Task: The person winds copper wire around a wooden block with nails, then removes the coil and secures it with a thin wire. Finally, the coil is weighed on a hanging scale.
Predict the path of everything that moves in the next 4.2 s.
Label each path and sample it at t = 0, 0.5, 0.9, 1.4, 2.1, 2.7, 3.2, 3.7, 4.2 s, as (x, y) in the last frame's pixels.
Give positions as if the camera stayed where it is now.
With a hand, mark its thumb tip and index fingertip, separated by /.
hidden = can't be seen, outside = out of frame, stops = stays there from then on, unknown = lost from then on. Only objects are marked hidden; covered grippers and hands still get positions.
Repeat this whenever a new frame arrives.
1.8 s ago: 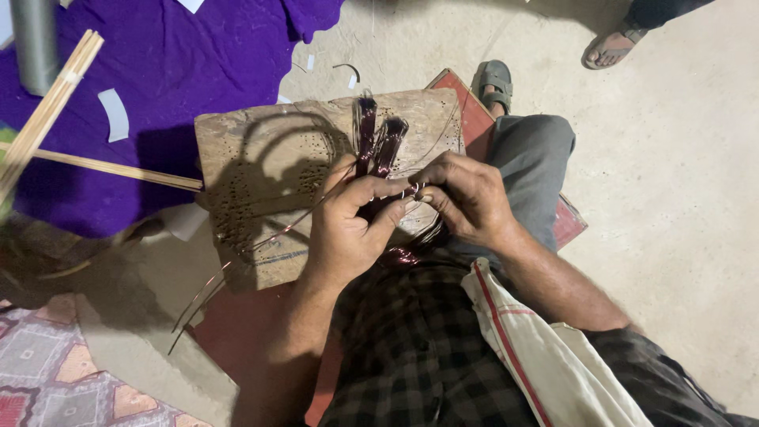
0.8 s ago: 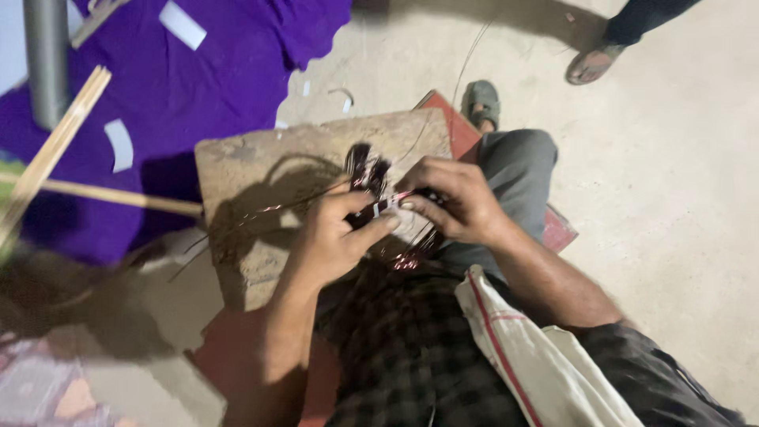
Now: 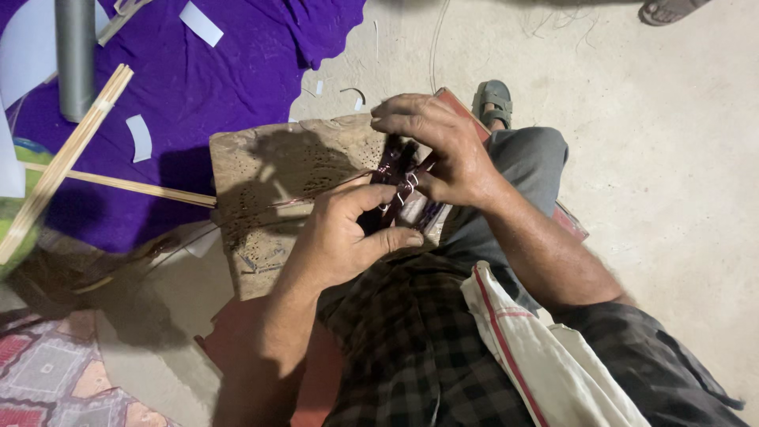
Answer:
dark copper wire coil: (401, 190) (412, 195) (425, 166) (424, 181) (425, 140) (412, 160) (406, 167) (422, 193) (431, 185)
left hand: (420, 240)/(409, 199) (407, 262)/(378, 165) (431, 198)/(416, 164) (417, 199)/(404, 193) (399, 161)/(382, 157) (397, 173)/(384, 170) (398, 175)/(382, 165) (424, 214)/(420, 203) (422, 189)/(413, 181)
right hand: (408, 167)/(382, 128) (438, 154)/(425, 145) (463, 138)/(462, 114) (472, 162)/(446, 135) (478, 122)/(473, 96) (449, 133)/(445, 111) (444, 142)/(438, 128) (461, 172)/(430, 140) (453, 156)/(437, 132)

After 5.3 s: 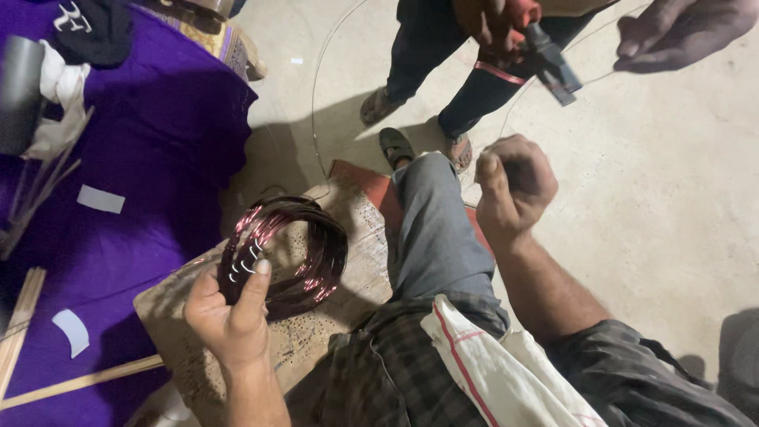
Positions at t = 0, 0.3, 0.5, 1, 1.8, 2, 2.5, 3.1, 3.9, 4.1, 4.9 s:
dark copper wire coil: (285, 255) (285, 254) (286, 259) (289, 255) (271, 233) (268, 234) (237, 242) (222, 245) (242, 245) (243, 250) (245, 256)
left hand: (260, 267)/(247, 257) (263, 264)/(250, 256) (265, 266)/(252, 259) (277, 261)/(262, 245) (269, 246)/(267, 231) (263, 246)/(260, 233) (226, 258)/(214, 249) (202, 263)/(193, 264) (233, 262)/(220, 249) (237, 261)/(223, 251) (253, 272)/(237, 255)
right hand: (490, 158)/(488, 158) (469, 169)/(522, 132) (441, 144)/(503, 89) (424, 131)/(439, 83) (422, 121)/(418, 114) (399, 147)/(396, 144) (399, 160)/(398, 154) (373, 215)/(370, 209) (370, 210)/(365, 203) (407, 187)/(394, 180) (475, 205)/(477, 201)

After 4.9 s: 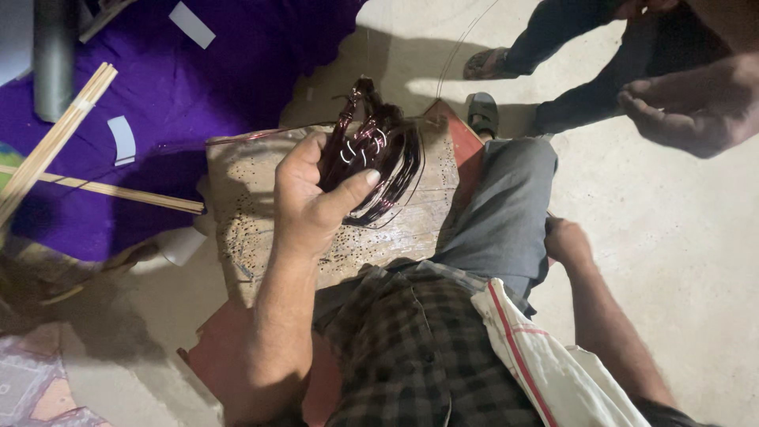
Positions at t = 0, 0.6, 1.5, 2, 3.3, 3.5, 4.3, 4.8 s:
dark copper wire coil: (370, 157) (412, 198) (409, 171) (409, 189) (465, 159) (471, 164) (438, 175) (449, 174)
wooden block with nails: (330, 208) (330, 208) (330, 208) (330, 208) (336, 207) (318, 214) (344, 212) (350, 206)
left hand: (370, 176)/(361, 151) (419, 219)/(412, 182) (378, 187)/(362, 195) (375, 198)/(364, 180) (251, 262)/(250, 254) (243, 287)/(239, 276) (265, 281)/(267, 270) (274, 285)/(275, 271)
right hand: (539, 223)/(542, 220) (419, 177)/(421, 138) (441, 150)/(448, 128) (443, 167)/(449, 144) (516, 152)/(511, 130) (521, 159)/(519, 136) (481, 154)/(480, 139) (495, 159)/(490, 142)

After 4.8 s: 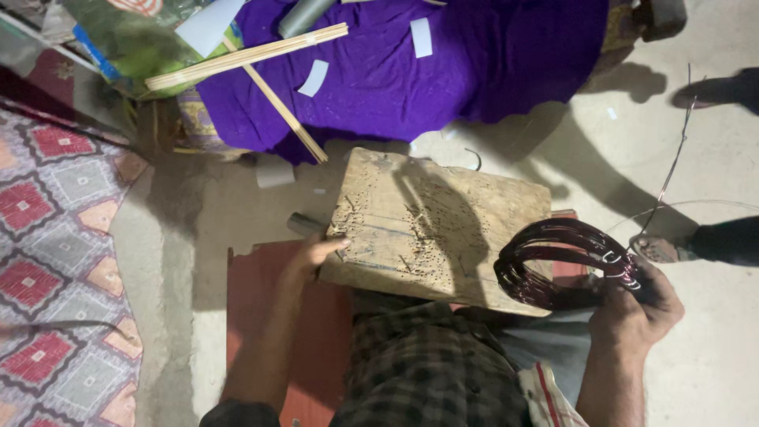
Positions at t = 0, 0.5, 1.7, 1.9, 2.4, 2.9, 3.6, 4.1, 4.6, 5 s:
dark copper wire coil: (563, 263) (588, 246) (437, 98) (441, 112) (506, 204) (560, 175) (511, 167) (653, 240) (653, 240) (587, 205)
wooden block with nails: (436, 231) (424, 222) (438, 228) (436, 228) (437, 221) (451, 200) (443, 221) (433, 211) (396, 190) (344, 207)
left hand: (345, 242)/(348, 234) (336, 258)/(342, 235) (345, 251)/(344, 228) (346, 248)/(346, 227) (343, 243)/(353, 224) (335, 251)/(346, 245) (347, 244)/(360, 233) (345, 250)/(343, 224) (331, 247)/(327, 222) (266, 274)/(261, 236)
right hand: (613, 279)/(621, 264) (635, 264)/(645, 252) (425, 33)/outside (434, 51)/outside (525, 176)/(519, 116) (572, 150)/(649, 6) (514, 133)/(498, 79) (679, 225)/(697, 199) (693, 231)/(717, 211) (642, 200)/(655, 174)

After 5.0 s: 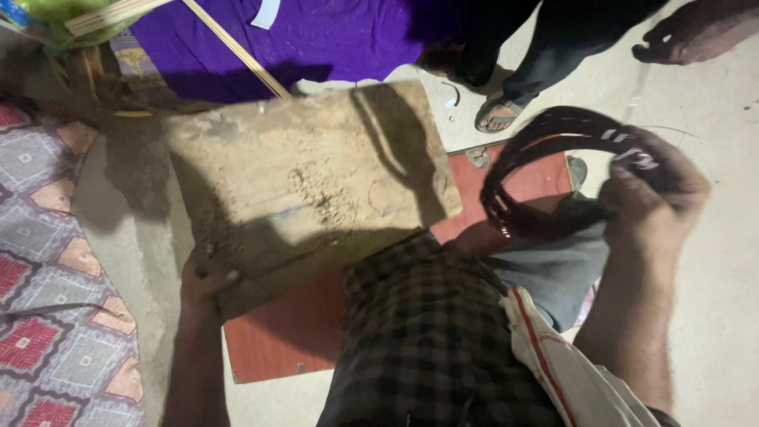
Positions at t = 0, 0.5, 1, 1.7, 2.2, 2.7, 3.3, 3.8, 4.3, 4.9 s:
dark copper wire coil: (563, 172) (512, 183) (500, 193) (514, 182) (538, 183) (553, 181) (579, 191) (602, 215) (641, 277) (648, 297)
wooden block with nails: (311, 192) (340, 220) (323, 216) (279, 254) (252, 279) (259, 276) (301, 195) stops
hanging two-pan balance scale: hidden hidden hidden hidden hidden outside outside outside outside (621, 9)
left hand: (234, 273)/(224, 232) (264, 299)/(263, 272) (246, 288)/(249, 280) (207, 326)/(233, 328) (202, 330)/(223, 335) (204, 315)/(220, 323) (288, 143)/(276, 124) unknown
right hand: (619, 163)/(632, 134) (548, 166)/(556, 140) (528, 176)/(535, 153) (551, 165)/(561, 145) (582, 173)/(595, 150) (607, 175)/(623, 149) (628, 192)/(651, 166) (638, 223)/(666, 202) (681, 316)/(719, 300) (692, 332)/(717, 321)

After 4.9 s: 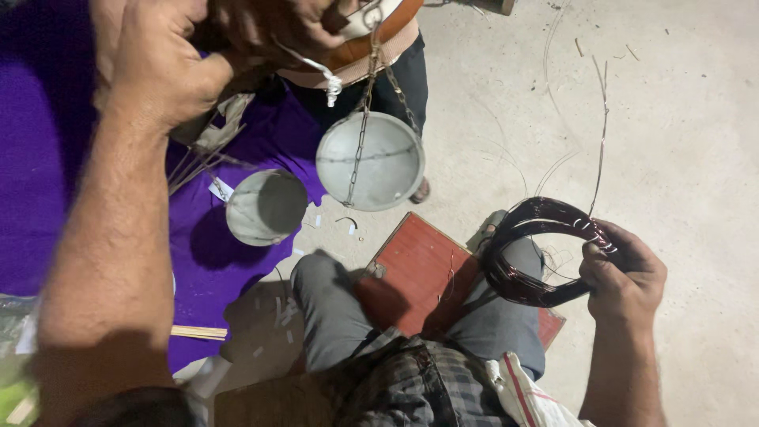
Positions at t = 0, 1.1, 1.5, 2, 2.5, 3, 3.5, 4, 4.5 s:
dark copper wire coil: (546, 251) (580, 227) (601, 234) (581, 245) (563, 245) (567, 260) (508, 263) (464, 287) (462, 300)
hanging two-pan balance scale: (323, 148) (389, 203) (434, 206) (426, 222) (434, 257) (437, 249) (438, 249) (435, 253) (420, 266)
left hand: (234, 53)/(235, 39) (326, 83)/(333, 125) (356, 106)/(355, 144) (367, 149)/(368, 176) (366, 170)/(383, 198) (364, 178)/(376, 199) (369, 186)/(377, 202) (370, 189)/(382, 210) (323, 217)/(372, 214)
right hand: (592, 249)/(597, 225) (629, 251)/(643, 223) (646, 268)/(654, 258) (617, 271)/(630, 266) (606, 266)/(615, 255) (608, 287)/(618, 278) (542, 271)/(548, 268) (499, 294)/(518, 287) (496, 298)/(493, 306)

